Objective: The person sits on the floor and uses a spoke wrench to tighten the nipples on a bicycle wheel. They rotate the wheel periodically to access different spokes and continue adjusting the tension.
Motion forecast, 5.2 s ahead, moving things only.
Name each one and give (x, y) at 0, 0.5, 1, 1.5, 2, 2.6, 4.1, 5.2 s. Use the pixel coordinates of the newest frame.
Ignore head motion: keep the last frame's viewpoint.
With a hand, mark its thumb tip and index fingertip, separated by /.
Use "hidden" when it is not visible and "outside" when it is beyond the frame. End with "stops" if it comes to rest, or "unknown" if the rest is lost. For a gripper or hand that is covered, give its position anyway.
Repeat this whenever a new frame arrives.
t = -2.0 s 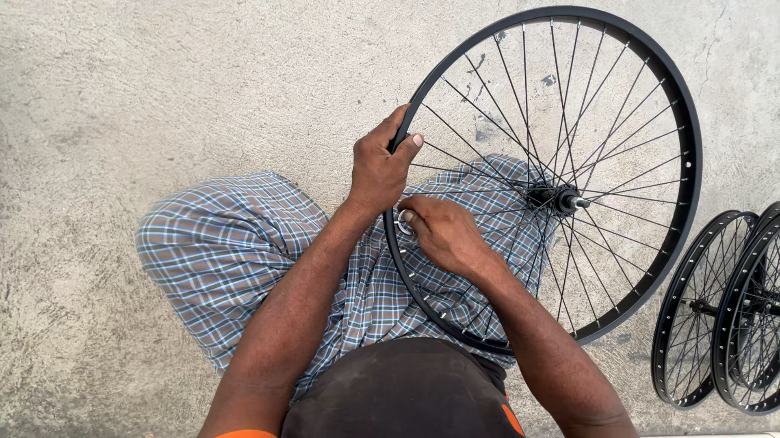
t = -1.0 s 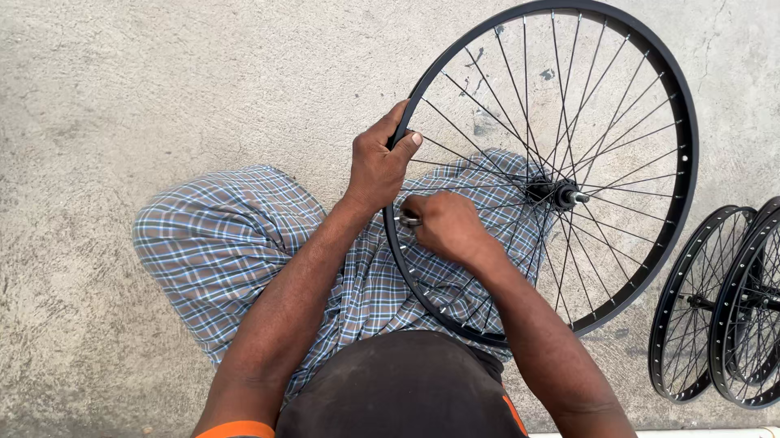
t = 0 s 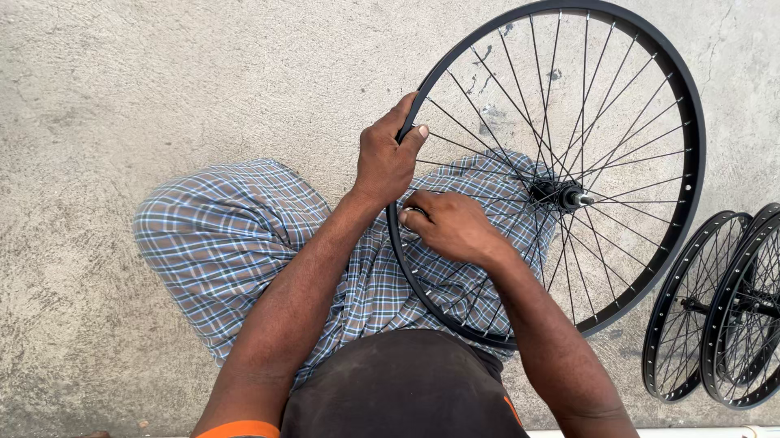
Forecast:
black spoked bicycle wheel: (558, 190) (560, 193) (555, 187) (572, 207) (562, 198) (561, 200) (567, 202) (562, 199)
round metal spoke wrench: (416, 212) (412, 211) (422, 191) (433, 202) (422, 207) (408, 205) (434, 168) (417, 194)
left hand: (422, 128)/(415, 95) (425, 124)/(417, 88) (411, 128)/(409, 101) (431, 139)/(428, 98) (429, 127)/(424, 91) (425, 124)/(422, 90) (445, 122)/(444, 94) (434, 118)/(432, 92)
right hand: (407, 217)/(415, 218) (407, 229)/(413, 219) (420, 202)/(421, 190) (425, 212)/(435, 198) (432, 216)/(423, 206) (410, 228)/(410, 214) (441, 176)/(444, 167) (420, 208)/(419, 197)

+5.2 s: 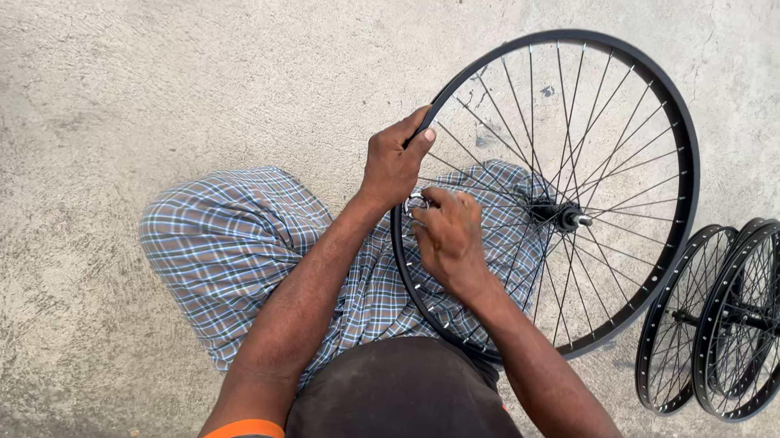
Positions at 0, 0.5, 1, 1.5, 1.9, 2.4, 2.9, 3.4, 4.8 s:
round metal spoke wrench: (416, 203) (423, 201) (426, 202) (409, 202) (409, 203) (432, 200) (413, 207) (409, 209) (406, 184)
left hand: (433, 131)/(430, 106) (426, 144)/(422, 116) (432, 122)/(429, 101) (431, 137)/(427, 113) (426, 137)/(422, 115) (430, 118)/(423, 96) (430, 130)/(429, 109) (429, 129)/(425, 106) (413, 130)/(417, 119)
right hand: (419, 217)/(418, 206) (430, 205)/(425, 194) (428, 207)/(430, 196) (411, 203)/(411, 208) (403, 208)/(414, 197) (435, 211)/(441, 208) (412, 215)/(413, 198) (415, 205)/(418, 197) (410, 182)/(408, 178)

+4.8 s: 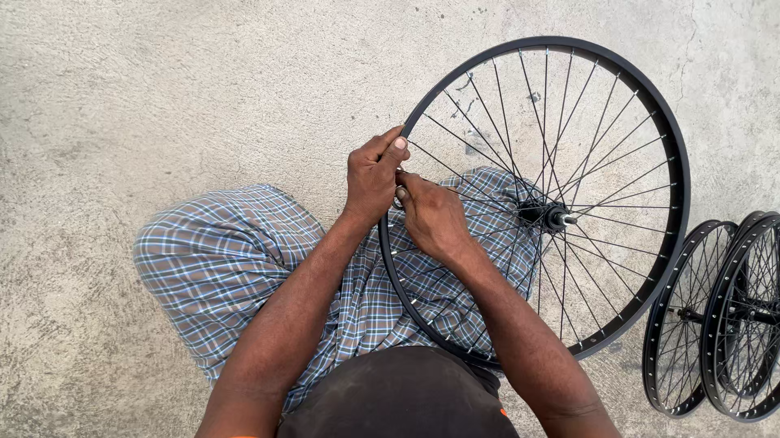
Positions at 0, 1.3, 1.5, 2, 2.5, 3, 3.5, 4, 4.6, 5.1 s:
round metal spoke wrench: (400, 195) (402, 180) (411, 176) (408, 201) (407, 210) (432, 197) (400, 206) (405, 209) (424, 214) (408, 201)
left hand: (403, 142)/(407, 130) (402, 141)/(402, 128) (410, 142)/(411, 125) (419, 136)/(416, 116) (421, 141)/(421, 118) (417, 131)/(412, 110) (412, 146)/(409, 122) (413, 147)/(410, 128) (418, 149)/(414, 123) (413, 144)/(416, 127)
right hand: (403, 193)/(401, 188) (403, 186)/(407, 173) (420, 175)/(422, 162) (412, 196)/(408, 193) (411, 208)/(417, 206) (430, 210)/(438, 201) (399, 204)/(401, 209) (401, 221)/(407, 203) (427, 225)/(427, 216) (411, 205)/(411, 200)

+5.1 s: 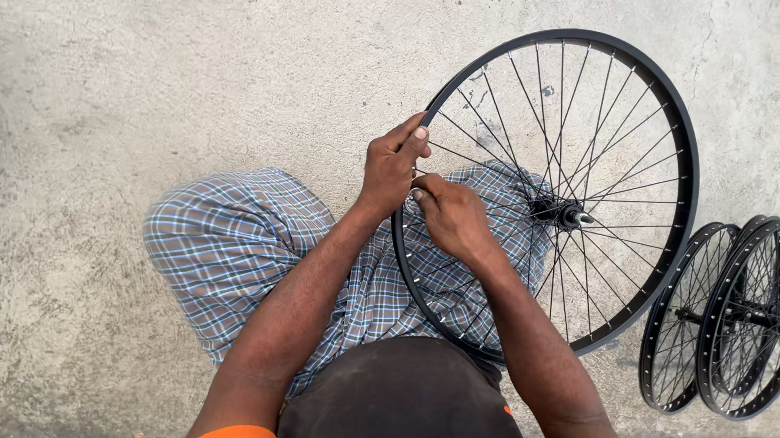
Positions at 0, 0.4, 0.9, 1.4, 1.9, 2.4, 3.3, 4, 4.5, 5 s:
round metal spoke wrench: (416, 192) (412, 206) (409, 202) (405, 205) (407, 204) (399, 207) (417, 190) (421, 221) (410, 219) (420, 223)
left hand: (424, 134)/(426, 117) (427, 141)/(426, 119) (412, 137)/(415, 118) (414, 137)/(413, 118) (419, 126)/(423, 110) (416, 129)/(416, 106) (404, 127)/(408, 114) (420, 128)/(415, 109) (416, 129)/(411, 110) (417, 131)/(409, 118)
right hand: (419, 196)/(418, 191) (419, 205)/(419, 205) (399, 220)/(417, 188) (399, 219)/(407, 195) (411, 221)/(413, 209) (407, 208)/(401, 195) (418, 204)/(423, 193) (417, 226)/(414, 214) (415, 237)/(412, 218) (424, 228)/(419, 216)

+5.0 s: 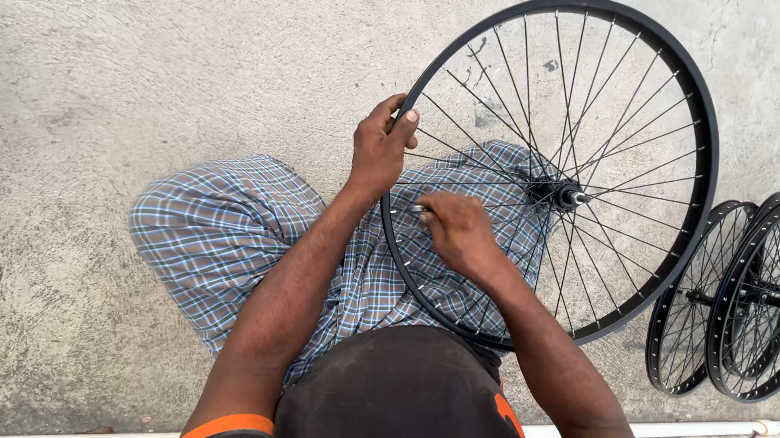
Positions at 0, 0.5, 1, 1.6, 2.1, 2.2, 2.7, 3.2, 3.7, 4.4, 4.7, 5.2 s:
black spoked bicycle wheel: (557, 190) (558, 190) (560, 186) (561, 185) (559, 188) (558, 189) (553, 191) (550, 191) (537, 192) (547, 196) (547, 194) (543, 190)
round metal spoke wrench: (419, 208) (405, 208) (433, 160) (428, 193) (410, 193) (412, 200) (398, 197) (394, 194) (388, 200) (383, 188) (389, 189) (391, 192)
left hand: (414, 113)/(407, 99) (419, 109)/(412, 97) (414, 107)/(409, 98) (423, 107)/(417, 93) (424, 111)/(416, 94) (422, 113)/(415, 98) (405, 113)/(400, 97) (397, 112)/(392, 95) (383, 112)/(380, 91) (402, 115)/(399, 89) (404, 114)/(399, 87) (395, 107)/(391, 84)
right hand: (424, 213)/(418, 201) (399, 220)/(404, 195) (436, 162)/(439, 159) (434, 199)/(428, 187) (408, 195)/(415, 200) (405, 208)/(408, 195) (402, 212)/(406, 200) (381, 204)/(387, 176) (387, 203)/(391, 195) (386, 186)/(388, 188) (389, 192)/(390, 182) (395, 189)/(395, 188)

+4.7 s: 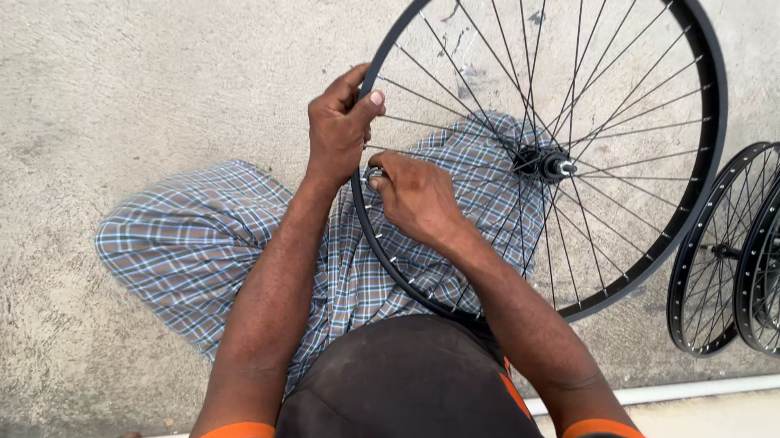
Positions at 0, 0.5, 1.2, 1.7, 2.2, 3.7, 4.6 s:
round metal spoke wrench: (375, 175) (377, 178) (360, 182) (372, 186) (384, 154) (391, 164) (388, 178)
left hand: (380, 93)/(373, 65) (371, 87)/(365, 62) (350, 84)/(359, 78) (365, 86)/(364, 67) (363, 89)/(366, 71) (376, 86)/(372, 57) (385, 96)/(384, 67)
right hand: (376, 179)/(376, 167) (381, 175)/(381, 174) (372, 185)/(369, 177) (371, 209)/(372, 195) (387, 171)/(392, 167) (392, 176)/(395, 164) (394, 177)/(400, 180)

